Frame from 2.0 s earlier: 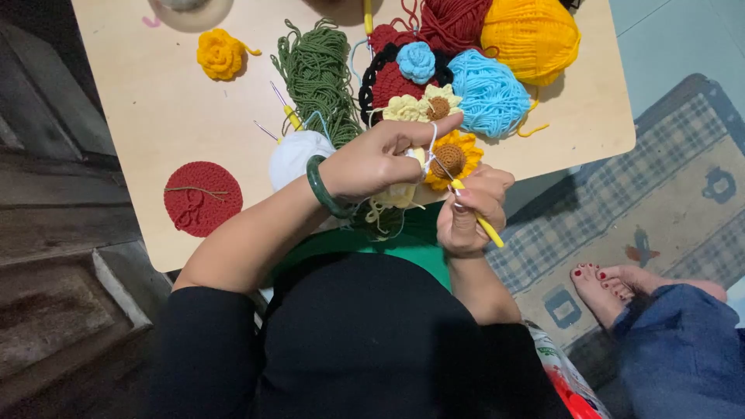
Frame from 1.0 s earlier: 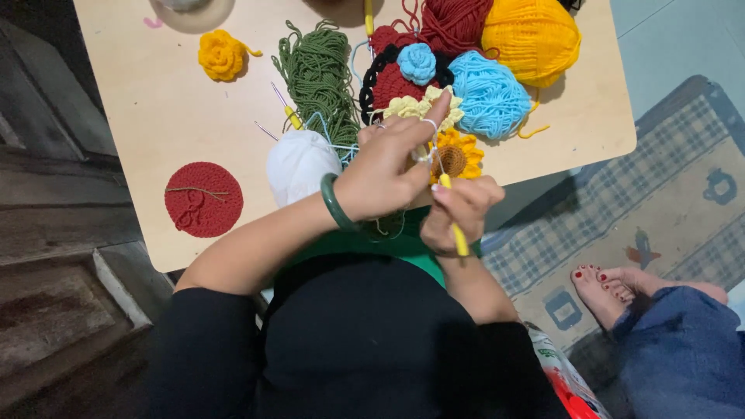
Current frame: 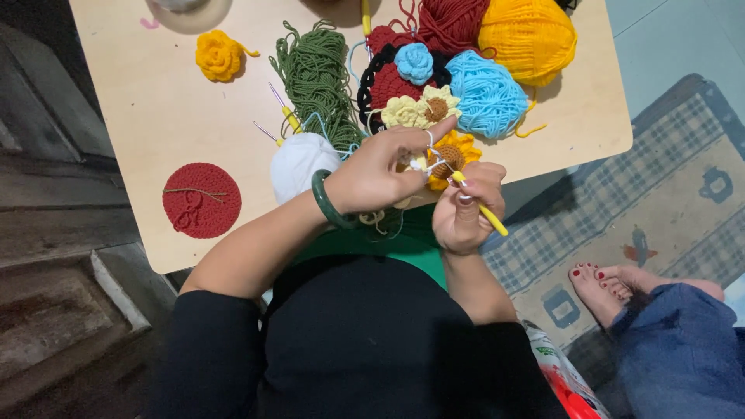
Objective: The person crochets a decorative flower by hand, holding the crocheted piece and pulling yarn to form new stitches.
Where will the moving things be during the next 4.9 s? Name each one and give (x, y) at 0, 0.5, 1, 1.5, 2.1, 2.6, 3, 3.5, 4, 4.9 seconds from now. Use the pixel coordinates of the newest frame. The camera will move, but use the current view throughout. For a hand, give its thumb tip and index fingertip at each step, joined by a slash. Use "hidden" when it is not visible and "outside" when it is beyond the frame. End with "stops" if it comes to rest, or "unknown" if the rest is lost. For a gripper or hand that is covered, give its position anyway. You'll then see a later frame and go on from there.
yellow-handled crochet hook: (476, 200) (496, 201) (476, 170) (462, 124) (381, 30) (391, 91) (355, 22) (360, 30) (344, 18) (402, 74)
pale yellow crochet piece with white edging: (414, 170) (402, 184) (396, 181) (392, 177) (347, 125) (341, 156) (345, 111) (340, 117) (350, 123) (361, 138)
left hand: (423, 181)/(442, 163) (396, 184)/(447, 146) (412, 167)/(438, 158) (392, 136)/(401, 143) (331, 77)/(357, 90) (346, 117)/(356, 138) (322, 70)/(346, 75) (328, 74)/(351, 80) (318, 76)/(347, 72) (350, 95)/(357, 107)
right hand: (465, 192)/(459, 187) (478, 201)/(464, 194) (468, 168)/(464, 160) (448, 117)/(432, 116) (438, 113)/(406, 128) (507, 80)/(492, 80) (421, 159)/(414, 153) (322, 143)/(359, 96) (368, 118)/(369, 113) (367, 115)/(371, 119)

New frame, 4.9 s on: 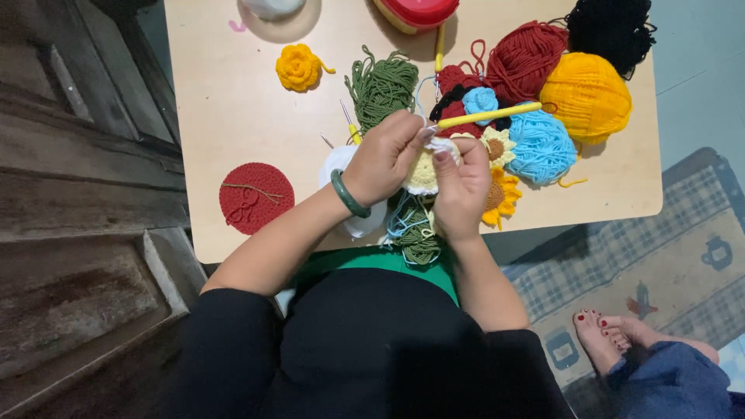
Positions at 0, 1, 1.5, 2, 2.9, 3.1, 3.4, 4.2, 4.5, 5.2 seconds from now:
yellow-handled crochet hook: (483, 116) (406, 50) (424, 57) (414, 55) (461, 82) (475, 87) (440, 67) (383, 34) (394, 34) (427, 36)
pale yellow crochet piece with white edging: (427, 166) (385, 133) (394, 139) (387, 135) (416, 159) (427, 174) (412, 152) (392, 92) (398, 94) (406, 111)
red crochet hat with black trim and blue rose: (468, 119) (468, 119) (470, 118) (490, 109) stops
light blue yarn ball: (541, 144) (541, 144) (541, 144) (565, 127) stops
pale yellow crochet rose: (463, 148) (463, 148) (462, 151) (477, 144) (504, 130) stops
small green yarn bundle with blue strands: (416, 233) (416, 233) (416, 233) (416, 233) (416, 233) (407, 230) (407, 218) (398, 167) (417, 180) (417, 180)
small pale yellow crochet petal: (443, 218) (443, 218) (443, 218) (443, 218) (443, 218) (443, 218) (442, 202) (424, 145) (437, 153) (437, 153)
left hand: (429, 127)/(430, 137) (363, 88)/(375, 95) (373, 98)/(383, 108) (369, 94)/(377, 105) (395, 108)/(411, 128) (408, 124)/(426, 139) (386, 107)/(405, 118) (371, 52)/(379, 62) (378, 53)/(389, 64) (391, 67)/(397, 81)
right hand: (438, 147)/(437, 150) (528, 149)/(540, 140) (450, 164)/(461, 137) (491, 138)/(495, 128) (427, 232)/(431, 242) (412, 263)/(416, 246) (387, 260)/(382, 221) (410, 187)/(409, 155) (502, 222)/(501, 211) (444, 257)/(429, 250)

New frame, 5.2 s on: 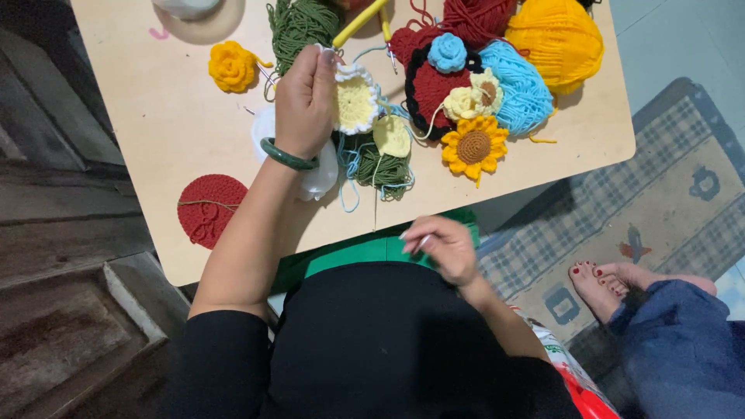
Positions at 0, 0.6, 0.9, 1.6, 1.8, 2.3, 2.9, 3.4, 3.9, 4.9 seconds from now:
yellow-handled crochet hook: (360, 20) (372, 20) (366, 16) (409, 76) (408, 76) (410, 77) (413, 85) (355, 17) (405, 80) (383, 106)
pale yellow crochet piece with white edging: (354, 100) (353, 109) (353, 103) (367, 132) (367, 131) (368, 128) (370, 131) (353, 81) (366, 128) (345, 126)
left hand: (329, 57)/(340, 71) (330, 66)/(342, 78) (328, 61)/(342, 72) (366, 89)/(361, 104) (365, 90)/(364, 101) (366, 87)/(367, 98) (369, 92)/(370, 104) (317, 52)/(337, 52) (351, 94)/(360, 102) (355, 104)/(355, 96)
right hand: (421, 240)/(406, 236) (406, 220)/(400, 186) (407, 218)/(401, 187) (431, 234)/(423, 209) (435, 238)/(426, 215) (443, 244)/(435, 225) (426, 228)/(422, 215) (416, 218)/(413, 211) (404, 248)/(386, 231) (391, 121)/(386, 114)

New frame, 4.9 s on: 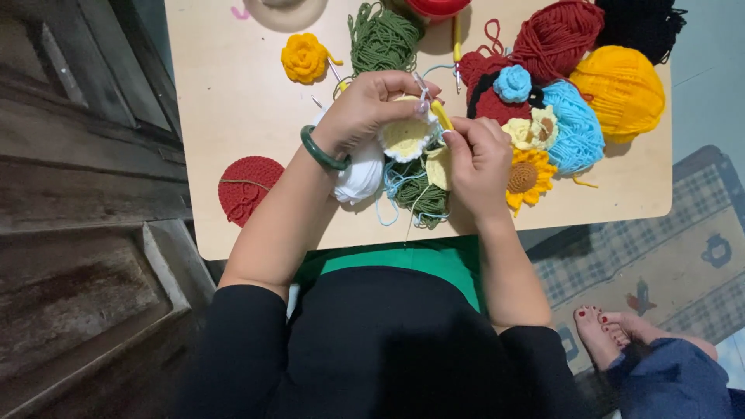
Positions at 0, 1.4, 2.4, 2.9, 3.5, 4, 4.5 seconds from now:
yellow-handled crochet hook: (443, 119) (471, 132) (462, 129) (466, 138) (457, 134) (494, 163) (522, 195)
pale yellow crochet piece with white edging: (405, 132) (442, 123) (424, 123) (429, 130) (421, 128) (453, 155) (467, 187)
golden yellow yarn ball: (618, 92) (618, 92) (618, 92) (630, 85) (731, 135) (632, 87) (632, 87)
left hand: (420, 113)/(422, 105) (478, 93)/(465, 101) (452, 81)/(447, 93) (455, 87)/(450, 99) (436, 88)/(440, 90) (477, 112)/(480, 115) (484, 164)/(484, 166)
right hand: (448, 135)/(445, 128) (504, 77)/(500, 94) (547, 86)/(548, 86) (613, 107)/(672, 86) (716, 163)/(732, 151) (574, 138)/(617, 110) (505, 181)/(506, 168)

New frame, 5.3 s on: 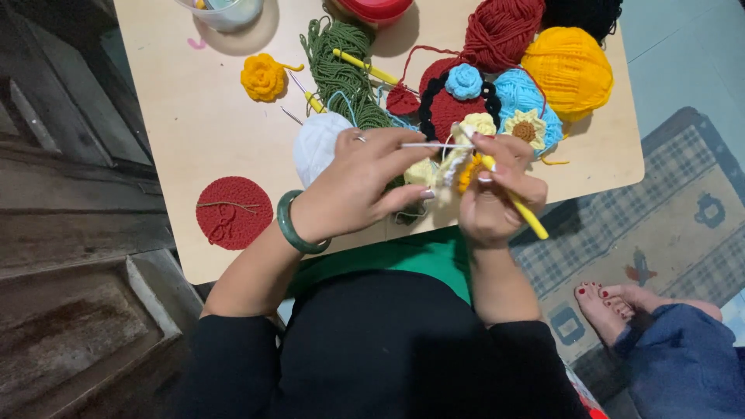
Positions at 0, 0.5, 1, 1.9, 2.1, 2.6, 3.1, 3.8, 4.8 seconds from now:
yellow-handled crochet hook: (511, 196) (579, 147) (618, 121) (629, 203) (618, 202) (611, 201) (600, 199) (590, 202) (493, 207)
pale yellow crochet piece with white edging: (442, 172) (495, 85) (525, 69) (532, 174) (511, 168) (506, 168) (496, 163) (491, 164) (430, 194)
white yarn ball: (324, 149) (348, 178) (319, 193) (275, 217) stops
left hand: (427, 191)/(432, 152) (381, 39)/(400, 34) unknown
right hand: (483, 171)/(491, 174) (531, 105)/(555, 111) (565, 88)/(597, 73) (601, 193)/(619, 182) (593, 187)/(608, 183) (587, 180)/(604, 177) (573, 179)/(588, 174) (564, 180)/(576, 177) (452, 192)/(457, 187)

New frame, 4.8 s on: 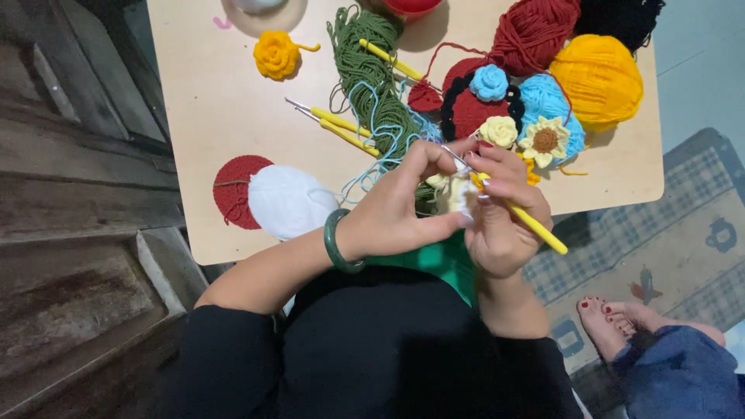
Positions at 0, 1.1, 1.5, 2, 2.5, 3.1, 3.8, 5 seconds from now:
yellow-handled crochet hook: (518, 212) (527, 187) (527, 191) (547, 187) (554, 238) (547, 243) (516, 201) (531, 203)
pale yellow crochet piece with white edging: (454, 193) (460, 174) (457, 177) (488, 186) (487, 248) (478, 237) (448, 211) (445, 211)
left hand: (460, 219)/(452, 168) (458, 210)/(461, 167) (462, 203)/(467, 155) (461, 231)/(465, 179) (448, 228)/(455, 216) (445, 221)/(458, 218) (459, 210)/(465, 148) (459, 203)/(458, 131)
right hand: (476, 193)/(482, 189) (502, 157)/(501, 154) (503, 166)/(502, 163) (526, 169)/(526, 166) (515, 232)/(524, 233) (507, 230)/(505, 234) (505, 198)/(505, 191) (517, 197)/(513, 194)

